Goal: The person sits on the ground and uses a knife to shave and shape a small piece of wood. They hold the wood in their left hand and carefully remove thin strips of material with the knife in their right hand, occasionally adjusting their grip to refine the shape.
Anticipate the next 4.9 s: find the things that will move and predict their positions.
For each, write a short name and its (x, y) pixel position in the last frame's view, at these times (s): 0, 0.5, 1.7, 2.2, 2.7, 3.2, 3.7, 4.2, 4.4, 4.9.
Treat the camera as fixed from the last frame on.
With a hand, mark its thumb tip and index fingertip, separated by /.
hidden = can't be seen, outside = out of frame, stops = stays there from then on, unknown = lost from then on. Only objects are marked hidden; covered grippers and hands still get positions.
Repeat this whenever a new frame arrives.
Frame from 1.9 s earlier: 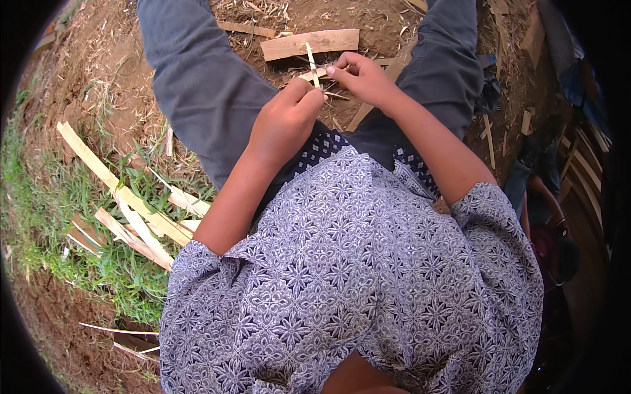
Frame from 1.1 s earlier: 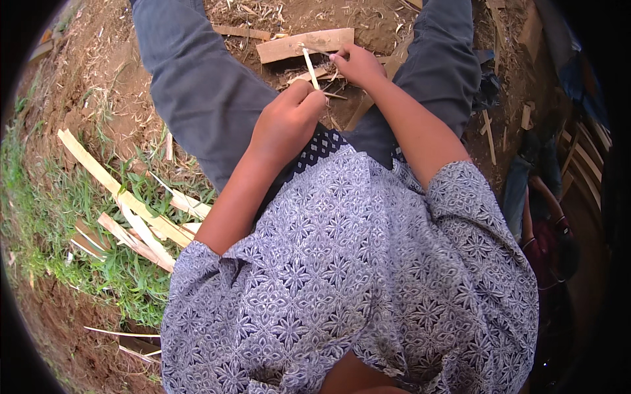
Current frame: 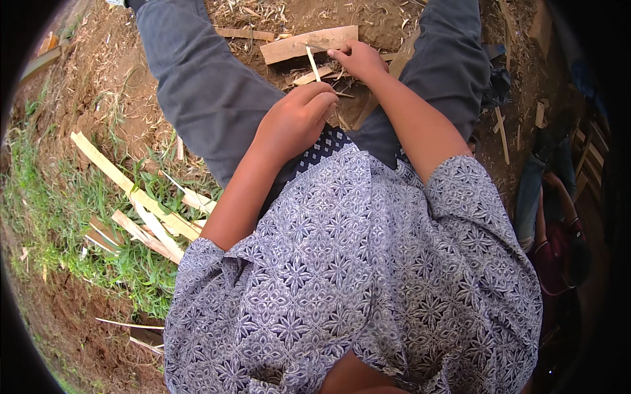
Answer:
small knife with dark blade: (323, 49) (308, 52) (313, 56) (312, 52) (320, 51) (314, 51) (312, 54) (307, 50) (305, 50) (301, 46)
left hand: (327, 106)/(334, 97) (331, 101)/(326, 95) (326, 97)/(328, 88) (330, 96)/(327, 91) (341, 98)/(335, 91) (338, 92)/(328, 89) (342, 100)/(329, 99) stops
right hand: (330, 53)/(345, 55) (317, 57)/(333, 59) (323, 59)/(341, 61) (322, 56)/(338, 58) (327, 54)/(344, 58) (327, 56)/(332, 54) (324, 58)/(326, 56) (318, 54)/(326, 55) (318, 53)/(326, 53) (310, 48)/(320, 46)

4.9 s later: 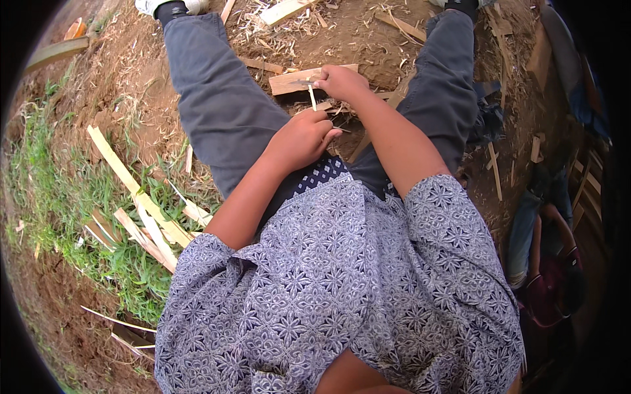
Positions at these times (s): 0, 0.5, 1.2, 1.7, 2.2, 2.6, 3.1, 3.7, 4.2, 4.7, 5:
small knife with dark blade: (309, 82) (305, 75) (310, 87) (315, 83) (310, 84) (319, 72) (314, 83) (316, 88) (330, 70) (311, 81) (317, 74)
left hand: (338, 133)/(325, 134) (334, 130)/(325, 132) (334, 126)/(325, 128) (331, 129)/(329, 125) (329, 128)/(332, 122) (328, 132)/(334, 124) (327, 134)/(334, 127) (330, 138)/(335, 129) (330, 140)/(333, 132) stops
right hand: (316, 85)/(326, 83) (312, 79)/(321, 80) (318, 90)/(328, 89) (323, 89)/(331, 90) (319, 86)/(328, 86) (322, 78)/(331, 82) (322, 87)/(332, 86) (323, 92)/(337, 92) (326, 75)/(341, 79) (317, 85)/(335, 80) (319, 74)/(335, 76)

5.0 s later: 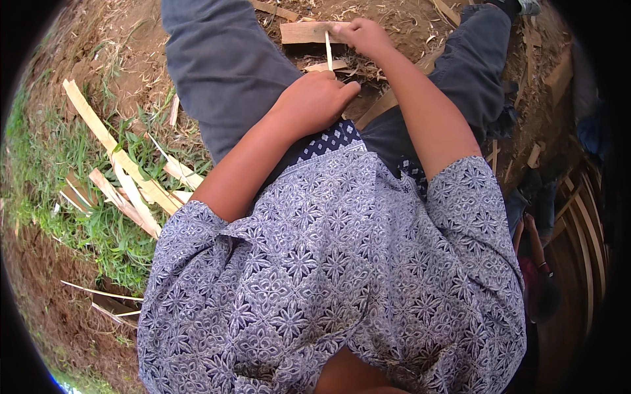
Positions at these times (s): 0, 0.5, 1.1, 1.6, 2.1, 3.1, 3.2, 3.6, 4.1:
small knife with dark blade: (330, 30) (323, 38) (334, 29) (321, 34) (328, 41) (343, 41) (339, 46) (329, 52) (326, 50)
left hand: (342, 103)/(345, 95) (344, 99)/(347, 93) (352, 90)/(348, 83) (343, 92)/(349, 85) (338, 99)/(349, 89) (346, 96)/(346, 89) (343, 94)/(346, 89) (335, 97)/(345, 87) (333, 100)/(342, 90)
right hand: (334, 29)/(349, 34) (330, 43)/(348, 43) (333, 32)/(343, 42) (327, 39)/(346, 37) (336, 46)/(352, 45) (348, 48)/(360, 49) (343, 53)/(354, 54) (341, 56)/(356, 57) (337, 56)/(352, 54)

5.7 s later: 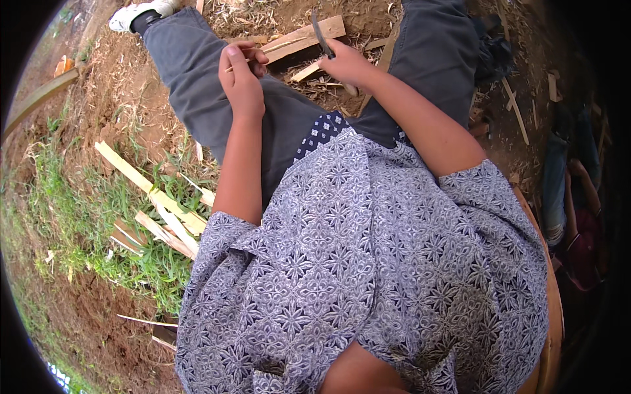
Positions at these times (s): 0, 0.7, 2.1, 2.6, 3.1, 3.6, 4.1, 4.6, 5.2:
thin pale wooden stick: (266, 51) (279, 53) (285, 52) (285, 51) (290, 49) (296, 50) (313, 59) stops
small knife with dark blade: (322, 40) (289, 59) (296, 52) (298, 49) (303, 50) (309, 47) (322, 48) (320, 56) (321, 49)
left hand: (235, 45)/(256, 43) (262, 41)/(274, 50) (268, 44)/(278, 55) (268, 43)/(279, 55) (269, 43)/(279, 55) (289, 53)/(293, 64) (349, 95)/(331, 95) (354, 89)/(337, 85) (353, 84)/(339, 84)
right hand: (316, 59)/(318, 47) (297, 65)/(298, 57) (302, 62)/(303, 56) (305, 61)/(306, 54) (308, 62)/(308, 56) (317, 60)/(314, 52) (336, 50)/(327, 43) (333, 56)/(337, 53) (332, 50)/(340, 47)

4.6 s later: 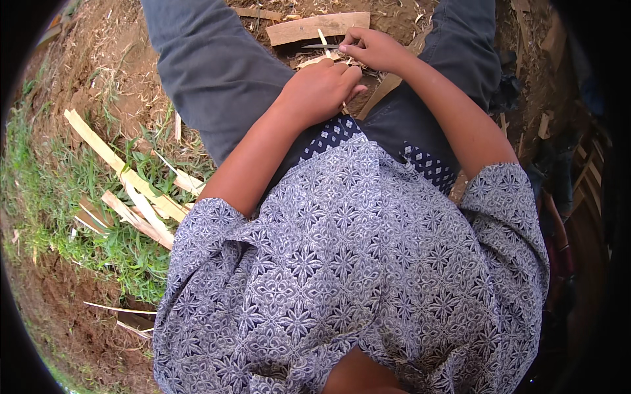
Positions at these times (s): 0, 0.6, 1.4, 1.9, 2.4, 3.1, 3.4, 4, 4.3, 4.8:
small knife with dark blade: (327, 46) (329, 39) (323, 43) (329, 50) (333, 34) (324, 46) (327, 35) (326, 52) (322, 49) (331, 26)
left hand: (363, 90)/(346, 83) (363, 85)/(348, 81) (363, 85)/(346, 81) (363, 85)/(346, 80) (363, 85)/(347, 78) (363, 88)/(346, 81) (360, 89)/(342, 84) (361, 96)/(336, 91) (360, 93)/(334, 90) (363, 92)/(342, 90)
right hand: (342, 49)/(346, 46) (341, 42)/(349, 40) (340, 45)/(346, 43) (342, 51)/(351, 48) (343, 37)/(351, 36) (338, 49)/(344, 47) (335, 42)/(343, 40) (341, 54)/(349, 52) (337, 51)/(343, 49) (342, 35)/(350, 32)

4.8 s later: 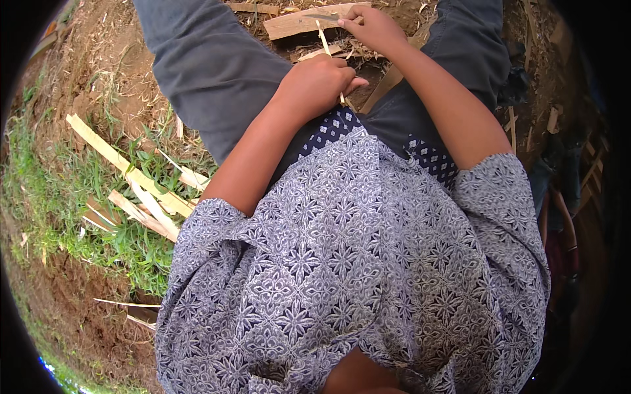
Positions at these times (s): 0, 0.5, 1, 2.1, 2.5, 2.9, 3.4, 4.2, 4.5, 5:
small knife with dark blade: (328, 18) (321, 38) (314, 34) (353, 13) (321, 33) (317, 22) (329, 5) (325, 28) (338, 22) (327, 40)
left hand: (362, 85)/(341, 83) (353, 79)/(346, 72) (339, 77)/(344, 67) (352, 61)/(348, 51) (335, 67)/(346, 54) (332, 72)/(349, 53) (339, 73)/(348, 59) (341, 78)/(353, 67) (347, 77)/(356, 65) (345, 76)/(347, 67)
right hand: (340, 26)/(348, 23) (336, 41)/(343, 38) (327, 38)/(336, 34) (358, 24)/(363, 24) (337, 34)/(347, 31) (330, 22)/(342, 19) (334, 13)/(345, 13) (335, 34)/(347, 32) (342, 32)/(350, 32) (337, 46)/(346, 44)

